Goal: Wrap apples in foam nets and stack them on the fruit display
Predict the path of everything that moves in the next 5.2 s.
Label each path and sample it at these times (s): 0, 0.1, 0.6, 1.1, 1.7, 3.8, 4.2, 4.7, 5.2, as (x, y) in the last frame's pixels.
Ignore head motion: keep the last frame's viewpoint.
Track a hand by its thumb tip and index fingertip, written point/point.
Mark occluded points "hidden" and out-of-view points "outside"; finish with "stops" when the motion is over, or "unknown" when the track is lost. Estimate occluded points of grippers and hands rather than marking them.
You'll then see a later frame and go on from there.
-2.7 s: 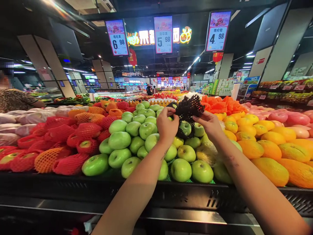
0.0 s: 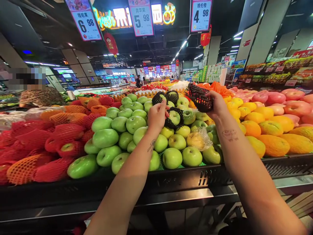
black foam net: (201, 98) (199, 106) (194, 133) (194, 133) (194, 133) (177, 102) (177, 99) (180, 102) (185, 104)
green apple: (189, 117) (189, 117) (189, 117) (188, 112) (159, 109) (145, 111) (148, 109) (143, 108) (144, 109)
left hand: (166, 96)/(169, 110) (167, 97)/(170, 111) (173, 103)/(173, 113) (175, 107)/(175, 111) (180, 101)/(174, 105) (154, 94)/(168, 98) (157, 95)/(164, 100) (164, 97)/(161, 102) (174, 101)/(166, 102)
right hand: (205, 87)/(200, 92) (201, 87)/(195, 97) (184, 121)/(183, 108) (186, 118)/(189, 106) (175, 117)/(183, 109) (181, 109)/(186, 106) (182, 101)/(187, 95) (182, 104)/(183, 106) (186, 109)/(182, 106)

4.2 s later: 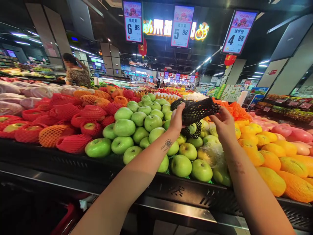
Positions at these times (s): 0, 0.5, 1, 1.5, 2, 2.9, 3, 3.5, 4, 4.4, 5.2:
black foam net: (199, 110) (201, 114) (205, 117) (203, 117) (202, 118) (198, 116) (199, 116) (200, 115) (198, 114) (195, 113) (200, 115)
green apple: (190, 114) (187, 112) (190, 114) (193, 116) (195, 118) (198, 117) (199, 117) (201, 116) (198, 115) (195, 113) (200, 116)
left hand: (183, 102)/(187, 108) (190, 105)/(183, 109) (199, 111)/(189, 111) (203, 116)/(194, 111) (199, 116)/(194, 113) (187, 106)/(186, 108) (193, 106)/(190, 105) (203, 110)/(201, 110) (195, 109)/(194, 111) (193, 109)/(191, 110) (203, 117)/(192, 105)
right hand: (207, 114)/(212, 109) (206, 116)/(206, 118) (207, 122)/(205, 118) (198, 128)/(199, 115) (195, 127)/(201, 117) (195, 126)/(205, 111) (195, 125)/(204, 110) (196, 128)/(204, 109) (195, 125)/(200, 109) (206, 117)/(208, 111) (192, 132)/(208, 99)

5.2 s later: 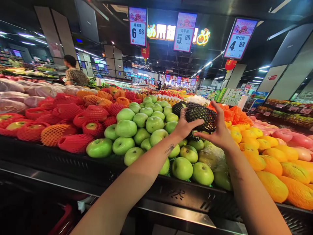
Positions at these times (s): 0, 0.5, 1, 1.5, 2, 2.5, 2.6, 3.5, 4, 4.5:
black foam net: (201, 118) (203, 118) (207, 121) (223, 117) (206, 131) (207, 127) (208, 128) (204, 132) (209, 130) (209, 130)
green apple: (202, 119) (205, 119) (208, 121) (223, 117) (206, 131) (207, 127) (208, 129) (204, 133) (209, 130) (209, 130)
left hand: (204, 120)/(194, 108) (208, 116)/(199, 110) (197, 110)/(194, 116) (197, 113)/(194, 117) (194, 111)/(193, 116) (193, 111)/(193, 116) (194, 116)/(194, 117) (189, 129)/(194, 133) (205, 144)/(208, 144) (187, 131)/(181, 123)
right hand: (194, 134)/(210, 102) (194, 133)/(204, 107) (199, 128)/(203, 110) (212, 122)/(227, 111) (203, 139)/(207, 125) (201, 133)/(210, 115) (200, 129)/(211, 113) (203, 123)/(205, 126) (214, 119)/(216, 122) (218, 116)/(217, 121)

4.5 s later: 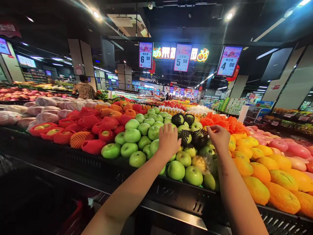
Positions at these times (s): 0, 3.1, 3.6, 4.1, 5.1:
black foam net: hidden outside hidden (113, 123) (189, 134)
black foam net: hidden outside hidden (103, 119) (179, 123)
left hand: (181, 139)/(176, 132) outside unknown

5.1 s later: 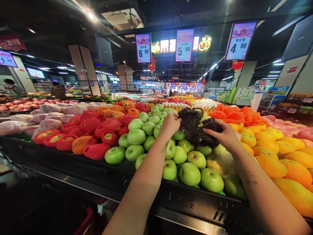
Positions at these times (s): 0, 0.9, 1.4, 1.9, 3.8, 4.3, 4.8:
green apple: (169, 149) (166, 149) (168, 150) (169, 150) hidden (177, 158) (182, 112)
black foam net: (202, 131) (225, 117) (219, 120) (211, 127) hidden hidden (208, 129)
black foam net: (187, 119) (166, 125) stops
left hand: (179, 120)/(178, 117) (173, 142)/(167, 136) (174, 151)/(171, 143) (177, 154)/(174, 142) unknown
right hand: (203, 130)/(204, 124) (213, 119)/(220, 117) (207, 124)/(214, 122) (200, 139)/(206, 115) unknown

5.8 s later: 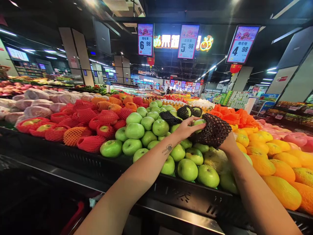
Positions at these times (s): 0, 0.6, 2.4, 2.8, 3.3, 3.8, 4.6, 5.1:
green apple: (199, 126) (198, 127) (203, 126) (203, 126) (218, 121) (216, 122) (225, 118) (224, 118)
black foam net: (213, 131) (203, 126) (202, 128) (201, 126) (216, 121) (214, 123) (224, 118) (224, 118)
black foam net: (170, 118) (170, 118) (170, 118) (170, 118) (170, 118) (170, 118) (171, 118) (162, 117)
left hand: (207, 125)/(203, 122) (197, 116)/(194, 117) (191, 112)/(198, 115) (197, 115)/(200, 118) (203, 123)/(201, 118) (204, 127)/(197, 129) (168, 120)/(168, 118) (167, 133)/(165, 119)
right hand: (200, 134)/(200, 119) (201, 131)/(202, 124) (215, 118)/(207, 116) (195, 140)/(204, 111) (205, 125)/(214, 114) (204, 124)/(208, 120) (219, 118)/(225, 115) (219, 117)/(225, 115)

